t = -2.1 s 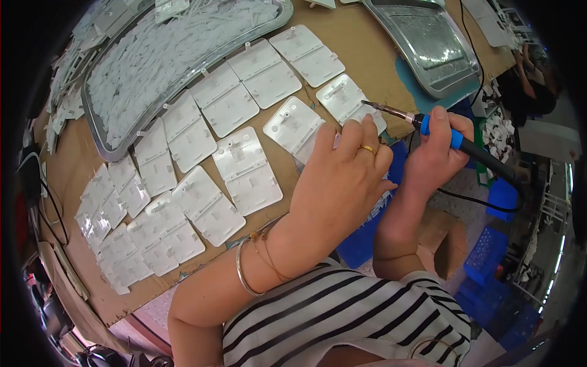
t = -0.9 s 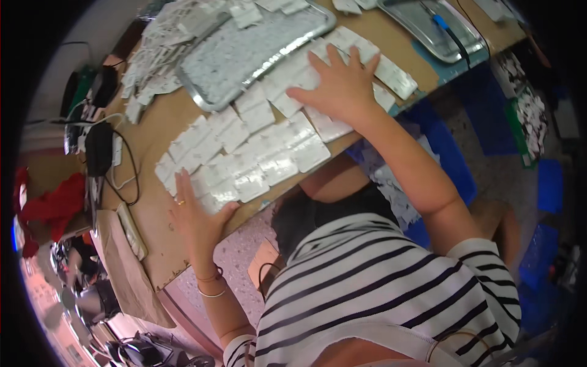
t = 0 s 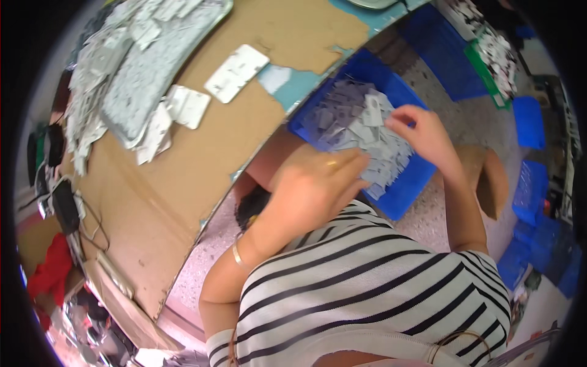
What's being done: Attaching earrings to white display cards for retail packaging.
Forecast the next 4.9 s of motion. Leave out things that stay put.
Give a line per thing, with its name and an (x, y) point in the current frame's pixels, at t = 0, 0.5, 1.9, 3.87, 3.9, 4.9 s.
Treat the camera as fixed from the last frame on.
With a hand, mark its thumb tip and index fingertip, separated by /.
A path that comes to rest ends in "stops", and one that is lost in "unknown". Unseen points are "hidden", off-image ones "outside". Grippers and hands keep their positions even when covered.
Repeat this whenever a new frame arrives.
large metal tray of white parts: (160, 64) (160, 64) (160, 63) (110, 84) stops
small bunch of white cards: (188, 106) (188, 106) (295, 68) hidden hidden hidden
left hand: (359, 184)/(361, 160) (184, 151)/(146, 134) (142, 118)/(146, 123) (125, 122)/(131, 112) (124, 122)/(131, 112) (120, 121)/(139, 110)
right hand: (389, 125)/(394, 119) (280, 187)/(278, 179) (299, 112)/(279, 84) (209, 10)/(204, 8) (208, 11)/(203, 10) (138, 106)/(144, 93)

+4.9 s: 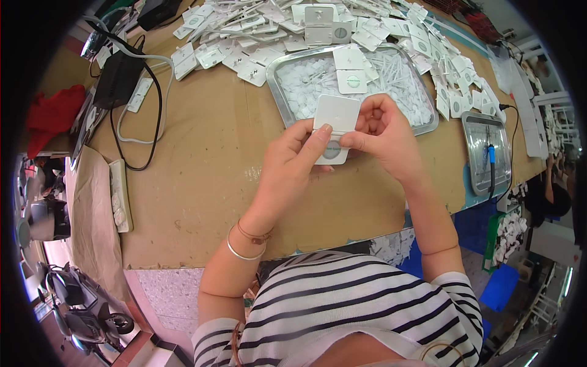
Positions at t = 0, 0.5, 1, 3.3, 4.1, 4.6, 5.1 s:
white display card: (334, 129) (337, 131) (332, 132) (293, 126) (315, 142) (326, 148) (340, 157)
left hand: (326, 128)/(333, 129) (324, 135)/(330, 135) (321, 134)/(323, 136) (281, 115)/(307, 121) (292, 118)/(348, 121) (314, 122)/(352, 141) (327, 131)/(360, 154)
right hand: (344, 134)/(354, 128) (344, 135)/(354, 139) (342, 134)/(350, 140) (376, 85)/(376, 80) (374, 135)/(377, 123) (342, 136)/(360, 111) (348, 141)/(358, 119)

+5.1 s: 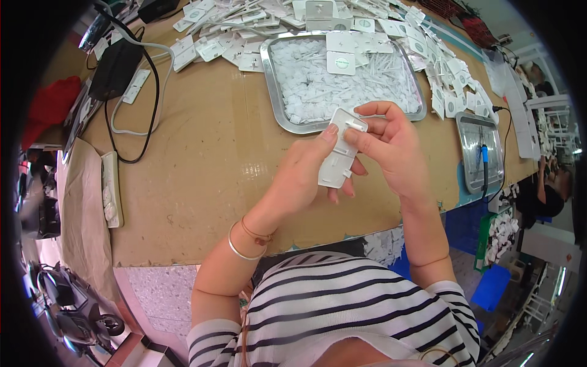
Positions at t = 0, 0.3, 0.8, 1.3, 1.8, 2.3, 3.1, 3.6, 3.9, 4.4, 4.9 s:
white display card: (341, 149) (342, 149) (433, 145) stops
white display card: hidden hidden hidden (328, 51) (339, 118) (332, 118) (342, 121) (324, 119) (322, 112) (318, 115) (320, 109)
left hand: (329, 122)/(359, 147) (334, 133)/(355, 166) (342, 58)/(312, 37) (319, 42)/(312, 46) (336, 125)/(329, 108) (327, 125)/(326, 112) (326, 127)/(327, 117) (307, 119)/(305, 128) (306, 109)/(308, 118) (305, 109)/(316, 109) (327, 133)/(329, 120)
right hand: (349, 133)/(358, 113) (349, 134)/(355, 113) (437, 136)/(440, 133) (394, 90)/(398, 92) (361, 122)/(359, 118) (349, 129)/(350, 121) (347, 133)/(341, 122) (374, 87)/(375, 81) (374, 87)/(379, 84) (343, 120)/(341, 111) (363, 118)/(359, 114)

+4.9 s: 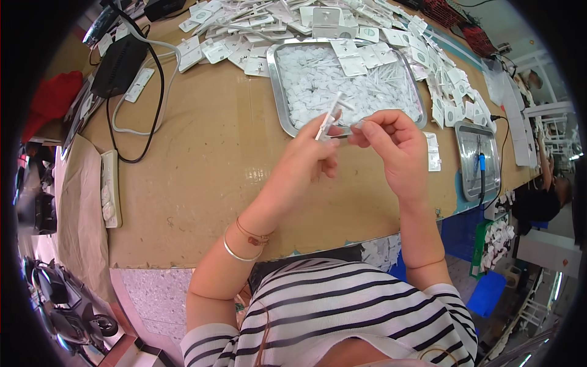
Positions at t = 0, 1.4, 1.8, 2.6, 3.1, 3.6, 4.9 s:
white display card: (328, 117) (354, 262) (346, 253) (384, 251) (401, 153) (397, 157) (397, 157)
white display card: hidden hidden hidden hidden (441, 113) (444, 96) (336, 132)
left hand: (333, 140)/(334, 128) (360, 254)/(358, 249) (349, 245)/(348, 247) (369, 245)/(368, 233) (394, 146)/(372, 151) (392, 156)/(368, 155) (333, 131)/(339, 135)
right hand: (367, 127)/(364, 122) (368, 238)/(373, 212) (354, 239)/(372, 223) (388, 229)/(390, 210) (411, 160)/(416, 146) (445, 109)/(448, 103) (348, 141)/(354, 131)

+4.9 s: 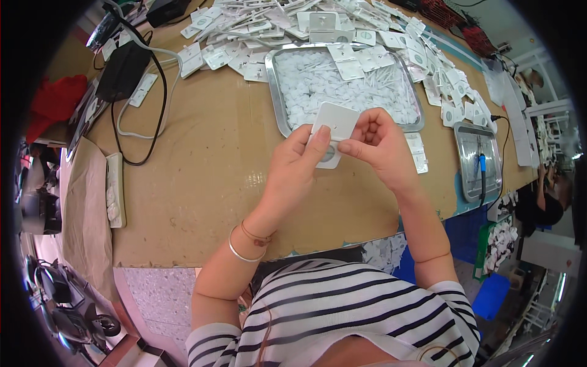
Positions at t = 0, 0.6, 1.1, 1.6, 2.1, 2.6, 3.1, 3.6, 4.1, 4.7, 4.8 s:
white display card: (331, 135) (303, 125) (285, 115) (290, 118) (314, 143) (319, 149) (339, 156) (375, 165) (372, 167) (372, 160) (372, 160)
left hand: (328, 134)/(335, 138) (305, 127)/(311, 132) (274, 109)/(292, 108) (280, 108)/(298, 112) (304, 122)/(329, 127) (306, 122)/(339, 130) (331, 141)/(339, 153) (370, 158)/(354, 170) (368, 155)/(357, 173) (366, 73)/(333, 66) (362, 67)/(329, 58)
right hand: (344, 143)/(349, 134) (346, 108)/(345, 106) (345, 88)/(345, 83) (344, 87)/(345, 85) (342, 118)/(338, 116) (336, 127)/(337, 126) (354, 137)/(360, 124) (400, 163)/(398, 156) (393, 164)/(388, 167) (403, 159)/(411, 143) (402, 153)/(410, 137)

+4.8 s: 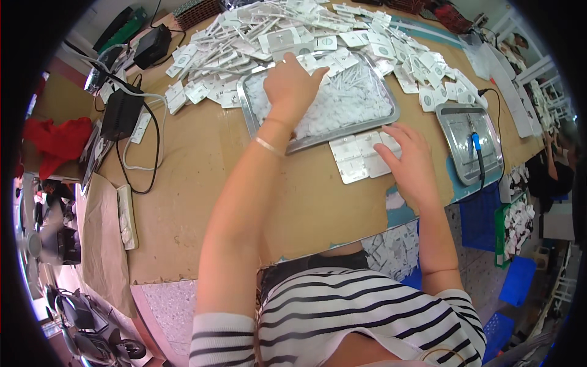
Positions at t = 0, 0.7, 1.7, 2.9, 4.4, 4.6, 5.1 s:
white display card: (309, 66) (282, 80) (298, 133) (260, 131) (294, 154) (298, 157) (322, 170)
left hand: (326, 73)/(296, 72) (282, 78)/(284, 79) (286, 133)/(301, 128) (245, 125)/(263, 123) (294, 156)/(314, 151) (301, 163)/(316, 161) (321, 166)/(304, 176)
right hand: (381, 147)/(388, 130) (339, 84)/(339, 82) (312, 143)/(314, 133) (324, 98)/(322, 95) (294, 143)/(301, 135) (297, 145)/(309, 131) (356, 127)/(355, 125)

